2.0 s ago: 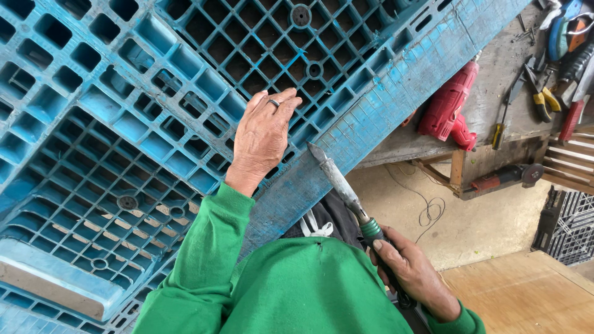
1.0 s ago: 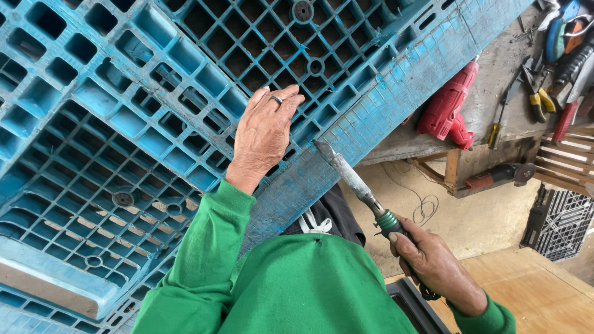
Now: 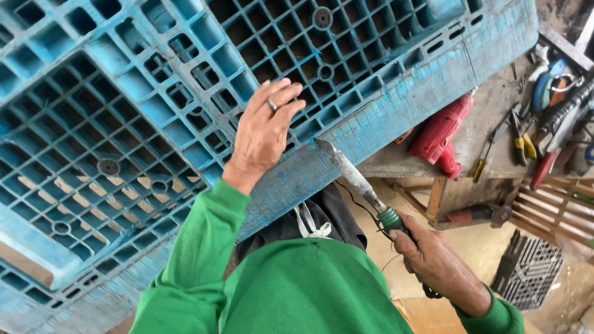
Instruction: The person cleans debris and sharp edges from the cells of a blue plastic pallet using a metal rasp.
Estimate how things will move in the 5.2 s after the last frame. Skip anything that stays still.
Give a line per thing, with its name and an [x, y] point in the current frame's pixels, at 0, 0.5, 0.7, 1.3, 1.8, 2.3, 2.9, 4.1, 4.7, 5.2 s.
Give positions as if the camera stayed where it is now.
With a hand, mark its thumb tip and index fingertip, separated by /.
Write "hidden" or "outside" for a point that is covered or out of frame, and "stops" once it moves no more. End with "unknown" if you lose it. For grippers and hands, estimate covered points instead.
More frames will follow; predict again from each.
green-handled metal tool (rasp / hot knife): [380, 206] [388, 197] [396, 195] [399, 190] [388, 195] [384, 196] [379, 198] [361, 198] [315, 213] [259, 200]
left hand: [291, 111]/[302, 101] [293, 174]/[275, 154] [296, 172]/[278, 154] [297, 170]/[280, 153] [298, 170]/[281, 154] [296, 170]/[279, 154] [292, 171]/[277, 155] [220, 237]/[205, 226] [220, 240]/[222, 235] [135, 258]/[132, 250]
right hand: [394, 234]/[389, 218] [410, 223]/[406, 196] [416, 222]/[410, 200] [419, 214]/[412, 186] [414, 217]/[409, 221] [401, 223]/[399, 202] [402, 221]/[398, 227] [387, 241]/[378, 200] [336, 247]/[331, 214] [270, 235]/[272, 203]

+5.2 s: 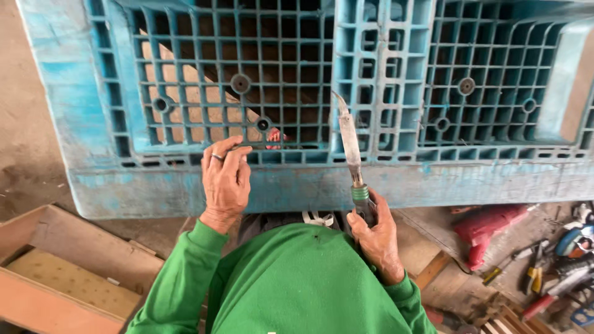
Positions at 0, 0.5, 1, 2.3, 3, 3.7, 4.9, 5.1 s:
green-handled metal tool (rasp / hot knife): [357, 180] [348, 182] [347, 165] [330, 223] [329, 208] [311, 231] stops
left hand: [244, 158]/[248, 149] [268, 140]/[249, 143] [267, 142]/[245, 148] [269, 122]/[253, 133] [258, 114]/[260, 103] [259, 113]/[259, 108] [263, 114]/[253, 121] [262, 113]/[250, 121]
right hand: [351, 214]/[363, 190] [345, 219]/[360, 193] [340, 199]/[355, 173] [337, 262]/[350, 229] [341, 250]/[348, 208] [312, 266]/[328, 233] [306, 260]/[323, 225] [311, 258]/[323, 227]

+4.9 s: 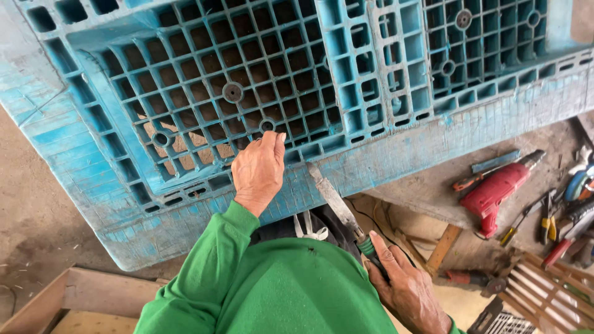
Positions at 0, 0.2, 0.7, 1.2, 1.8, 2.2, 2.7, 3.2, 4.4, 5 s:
green-handled metal tool (rasp / hot knife): [358, 233] [360, 232] [365, 233] [361, 232] [342, 229] [329, 242] [323, 239] [330, 233] [329, 237] [345, 231]
left hand: [284, 135]/[274, 144] [284, 135]/[272, 145] [282, 134]/[271, 146] [283, 133]/[271, 148] [300, 140]/[279, 149] [294, 136]/[276, 146] [292, 138]/[272, 149] [294, 137]/[274, 147] stops
right hand: [369, 267]/[376, 229] [371, 263]/[374, 229] [380, 260]/[382, 230] [375, 260]/[377, 225] [346, 261]/[356, 227] [328, 271]/[343, 244] [323, 268]/[339, 240] [330, 265]/[346, 232] [329, 267]/[345, 236] [351, 260]/[359, 226]

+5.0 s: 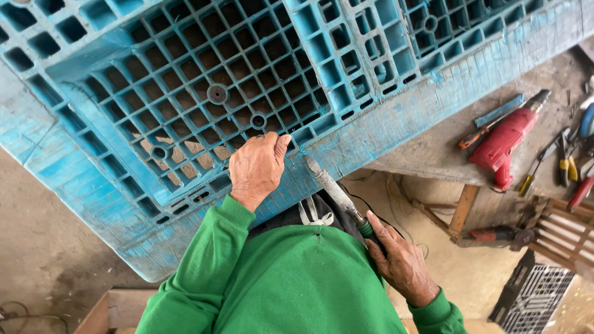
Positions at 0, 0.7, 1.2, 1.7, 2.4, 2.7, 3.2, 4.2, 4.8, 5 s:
green-handled metal tool (rasp / hot knife): [357, 217] [371, 216] [342, 220] [335, 220] [324, 221] [326, 219] [331, 226] [333, 215] [362, 204] [374, 202]
left hand: [289, 137]/[273, 151] [289, 135]/[272, 148] [279, 134]/[266, 148] [276, 135]/[265, 144] [270, 131]/[265, 136] [270, 131]/[264, 137] [272, 131]/[265, 137] [271, 133]/[265, 140] [226, 158]/[226, 150] [205, 183]/[201, 175]
right hand: [368, 245]/[371, 210] [388, 252]/[383, 243] [351, 253]/[357, 216] [341, 252]/[349, 214] [332, 252]/[338, 219] [329, 248]/[340, 213] [340, 255]/[343, 224] [341, 247]/[346, 214] [381, 231]/[374, 196] [398, 227]/[385, 197]

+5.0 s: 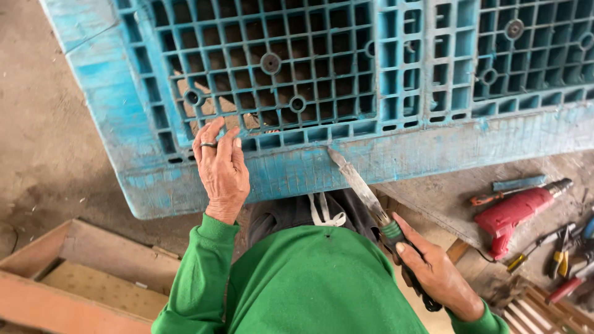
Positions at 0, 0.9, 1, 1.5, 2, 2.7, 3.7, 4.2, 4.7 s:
green-handled metal tool (rasp / hot knife): [382, 219] [365, 219] [360, 220] [336, 223] [325, 226] [326, 223] [323, 211] [328, 195] [313, 197]
left hand: [238, 138]/[236, 129] [239, 147]/[236, 139] [242, 146]/[240, 138] [244, 137]/[241, 130] [263, 122]/[243, 138] [258, 110]/[248, 123] [173, 118]/[173, 108] [169, 138]/[140, 118] [138, 137]/[151, 142]
right hand: [400, 249]/[393, 218] [384, 249]/[379, 218] [379, 248]/[373, 216] [347, 255]/[353, 219] [330, 258]/[343, 225] [330, 252]/[340, 222] [336, 247]/[338, 211] [340, 231]/[339, 203] [329, 229]/[325, 200]

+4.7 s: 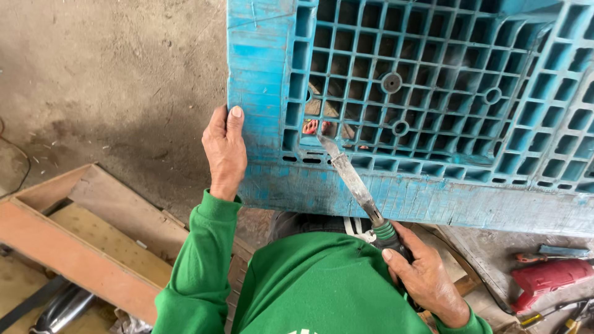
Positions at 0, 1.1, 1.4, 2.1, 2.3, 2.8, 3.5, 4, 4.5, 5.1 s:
green-handled metal tool (rasp / hot knife): [376, 217] [367, 204] [371, 203] [369, 200] [368, 198] [379, 190] [384, 194] [381, 196] [373, 194] [354, 215]
left hand: [237, 107]/[241, 114] [236, 119]/[242, 139] [243, 132]/[249, 152] [245, 134]/[251, 158] [243, 133]/[250, 152] [247, 132]/[254, 147] [248, 132]/[255, 149] [253, 131]/[253, 149] [290, 122]/[265, 82] [292, 113]/[292, 78]
right hand: [386, 254]/[386, 223] [386, 239]/[385, 199] [392, 237]/[391, 201] [393, 235]/[384, 202] [395, 230]/[383, 197] [406, 215]/[398, 185] [409, 220]/[405, 183] [402, 219]/[401, 183] [392, 218]/[394, 183] [374, 255]/[362, 241]

